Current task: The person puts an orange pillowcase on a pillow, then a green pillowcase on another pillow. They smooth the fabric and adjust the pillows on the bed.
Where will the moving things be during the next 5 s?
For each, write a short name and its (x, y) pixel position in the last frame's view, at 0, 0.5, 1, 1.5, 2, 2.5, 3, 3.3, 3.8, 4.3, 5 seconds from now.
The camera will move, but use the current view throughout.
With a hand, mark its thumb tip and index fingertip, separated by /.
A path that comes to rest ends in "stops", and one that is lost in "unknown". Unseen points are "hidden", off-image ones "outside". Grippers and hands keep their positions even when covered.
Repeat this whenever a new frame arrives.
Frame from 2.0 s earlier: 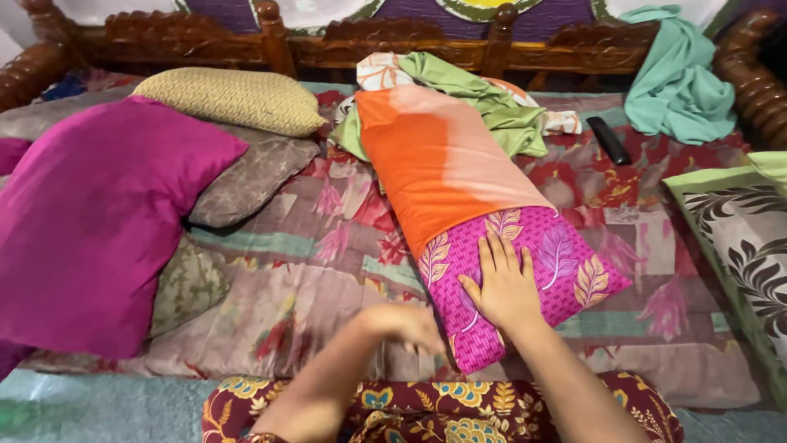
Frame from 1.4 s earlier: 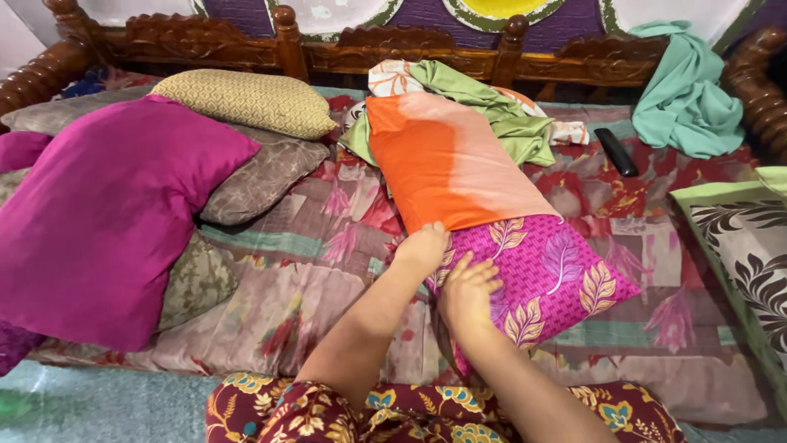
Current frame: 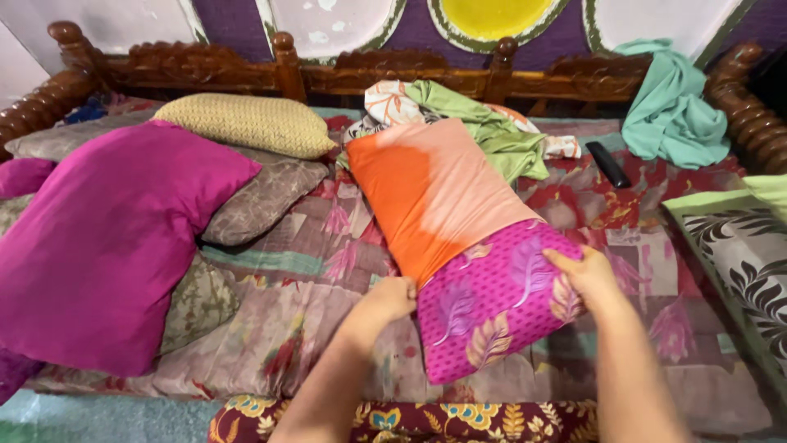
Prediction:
orange and peach pillowcase: (433, 191) (397, 158) (409, 178) (444, 199) (443, 201) (438, 194) (431, 186) (497, 159) (519, 196) stops
magenta leaf-patterned pillow: (494, 293) (433, 305) (456, 334) (483, 313) (500, 308) (502, 288) (483, 268) (537, 249) (537, 297) (543, 299) (556, 285)
left hand: (413, 302)/(409, 296) (464, 208)/(463, 196) (495, 246)/(498, 236) (418, 283)/(398, 268) (407, 297)/(394, 297) (405, 303)/(395, 307) (403, 302)/(405, 277) (435, 285)/(429, 256) (451, 275)/(447, 267) (452, 260)/(444, 256) (445, 292)/(440, 287)
right hand: (549, 250)/(562, 259) (451, 279)/(472, 265) (482, 267)/(502, 248) (550, 277)/(570, 264) (455, 364)/(435, 323) (441, 311)/(431, 271) (453, 277)/(459, 248) (589, 232)/(590, 217) (503, 325)/(527, 285) (468, 311)/(482, 277) (473, 295)/(480, 275)

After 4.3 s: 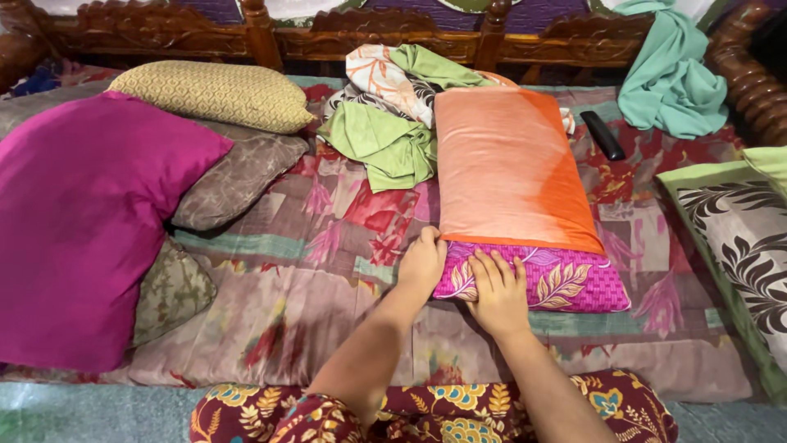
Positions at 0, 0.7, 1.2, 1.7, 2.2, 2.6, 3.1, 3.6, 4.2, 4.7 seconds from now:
orange and peach pillowcase: (509, 170) (511, 167) (517, 171) (518, 167) (525, 166) (527, 163) (535, 137) (521, 151) (518, 161) (520, 161)
magenta leaf-patterned pillow: (535, 279) (549, 265) (518, 266) (517, 263) (479, 250) (529, 258) (561, 204) (546, 232) (520, 249) (535, 253)
left hand: (442, 240)/(433, 235) (435, 273)/(430, 268) (526, 303)/(554, 282) (567, 289)/(595, 270) (561, 242)/(568, 228) (489, 260)/(518, 238) (509, 192)/(523, 175) (516, 222)/(537, 199) (522, 265)/(559, 253) (443, 251)/(442, 237)
right hand: (457, 293)/(471, 258) (463, 276)/(470, 255) (561, 250)/(591, 230) (615, 244)/(617, 240) (613, 271)/(619, 270) (591, 275)/(597, 275) (526, 243)/(538, 218) (509, 242)/(515, 240) (525, 279)/(523, 273) (467, 267)/(466, 244)

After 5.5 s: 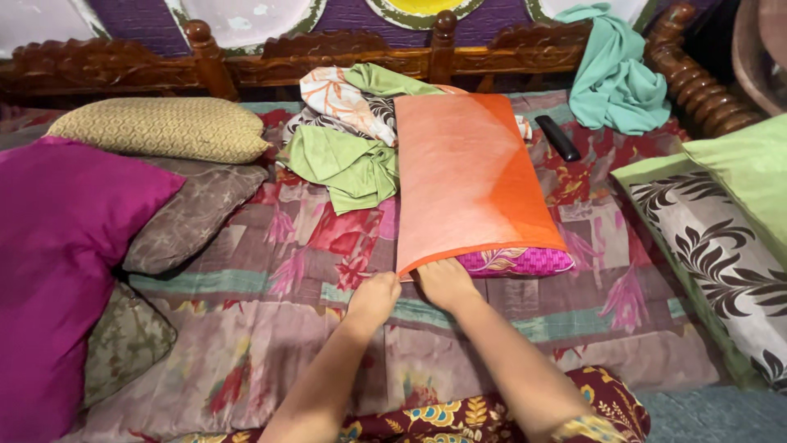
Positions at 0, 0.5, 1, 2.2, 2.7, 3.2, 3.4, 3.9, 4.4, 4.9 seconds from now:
orange and peach pillowcase: (467, 176) (475, 175) (474, 175) (473, 184) (461, 187) (546, 140) (545, 168) (402, 273) stops
magenta leaf-patterned pillow: (504, 262) (492, 259) (475, 261) (532, 279) (522, 273) (690, 81) (766, 164) hidden hidden hidden
left hand: (397, 281)/(393, 282) (503, 303)/(518, 284) (524, 289)/(544, 261) (448, 289)/(441, 287) (446, 296)/(438, 283) (334, 222)/(340, 225) (293, 195)/(306, 183) (259, 241)/(282, 253) (353, 253)/(329, 229) (356, 256)/(332, 231)
right hand: (420, 273)/(415, 259) (552, 250)/(576, 235) (573, 255)/(578, 263) (469, 269)/(460, 237) (458, 274)/(447, 248) (654, 129)/(703, 104) (749, 154)/(759, 132) (501, 217)/(520, 215) (363, 255)/(370, 226) (377, 253)/(399, 216)

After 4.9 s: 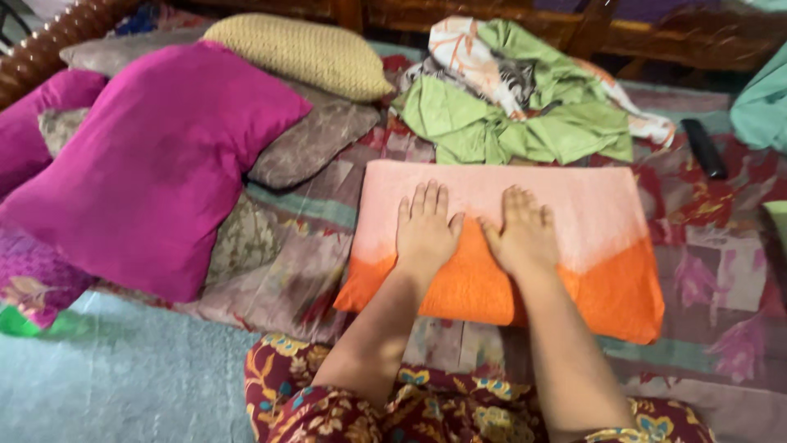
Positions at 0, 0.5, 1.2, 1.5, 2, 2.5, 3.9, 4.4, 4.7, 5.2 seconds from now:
left hand: (460, 216)/(441, 186) (460, 217)/(441, 187) (458, 219)/(443, 188) (455, 224)/(440, 193) (423, 222)/(405, 195) (412, 238)/(386, 209) (419, 237)/(388, 206) (420, 240)/(390, 207) (428, 236)/(402, 208) (425, 254)/(413, 221)
right hand: (482, 219)/(514, 188) (549, 223)/(590, 199) (466, 233)/(486, 198) (516, 237)/(548, 206) (603, 225)/(632, 208) (373, 192)/(382, 171) (421, 258)/(451, 217) (590, 274)/(641, 255) (658, 267)/(694, 254) (508, 234)/(525, 207)

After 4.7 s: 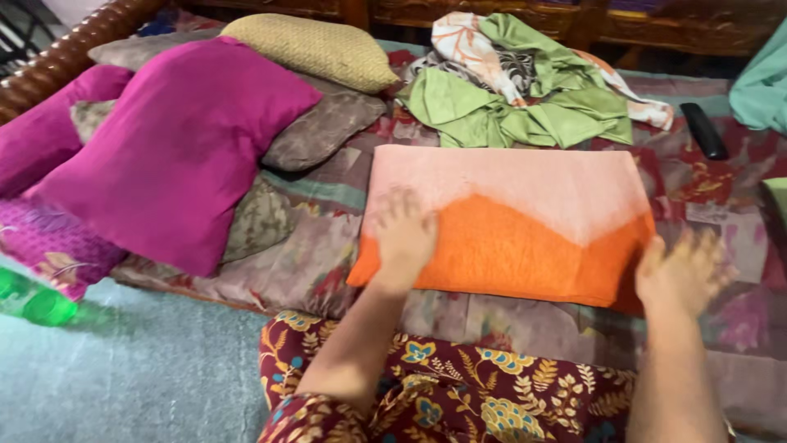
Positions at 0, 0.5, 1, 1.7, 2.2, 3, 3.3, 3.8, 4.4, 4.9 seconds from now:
orange and peach pillowcase: (507, 224) (516, 228) (515, 225) (510, 223) (508, 220) (515, 216) (515, 210) (517, 218) (521, 219) (511, 218)
magenta leaf-patterned pillow: hidden (657, 306) (655, 305) (655, 304) (649, 250) (638, 163) (661, 201) (660, 215) (661, 214) (655, 201)
left hand: (433, 215)/(408, 188) (430, 232)/(418, 201) (375, 186)/(347, 164) (419, 176)/(395, 158) (401, 181)/(400, 182) (405, 159)/(398, 133) (471, 202)/(460, 173) (474, 205)/(462, 174) (475, 206)/(462, 176) (473, 203)/(455, 173)
right hand: (656, 239)/(691, 227) (509, 212)/(526, 186) (511, 209)/(527, 187) (526, 211)/(556, 185) (648, 192)/(652, 214) (661, 167)/(680, 150) (474, 199)/(491, 169) (551, 199)/(583, 175) (498, 176)/(511, 149) (570, 172)/(596, 157)

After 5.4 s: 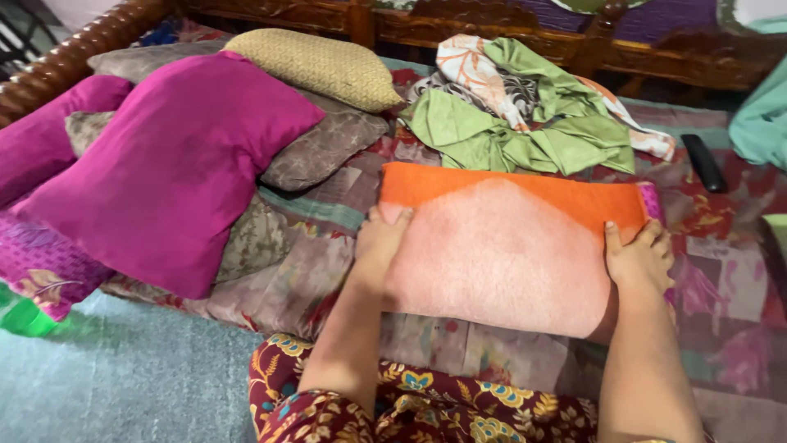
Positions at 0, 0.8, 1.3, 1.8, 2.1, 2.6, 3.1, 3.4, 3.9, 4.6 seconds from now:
orange and peach pillowcase: (514, 246) (625, 217) outside outside outside outside outside hidden hidden hidden
magenta leaf-patterned pillow: (652, 207) outside outside outside outside outside hidden hidden hidden hidden
left hand: (410, 210)/(370, 206) (419, 159)/(440, 148) outside outside outside outside (615, 258)/(607, 224) (481, 243)/(468, 214) (399, 249)/(381, 222) (290, 212)/(268, 177)
right hand: (609, 224)/(659, 221) outside outside outside outside outside (671, 291)/(760, 276) (526, 261)/(572, 227) (419, 246)/(441, 217) (432, 248)/(450, 219)

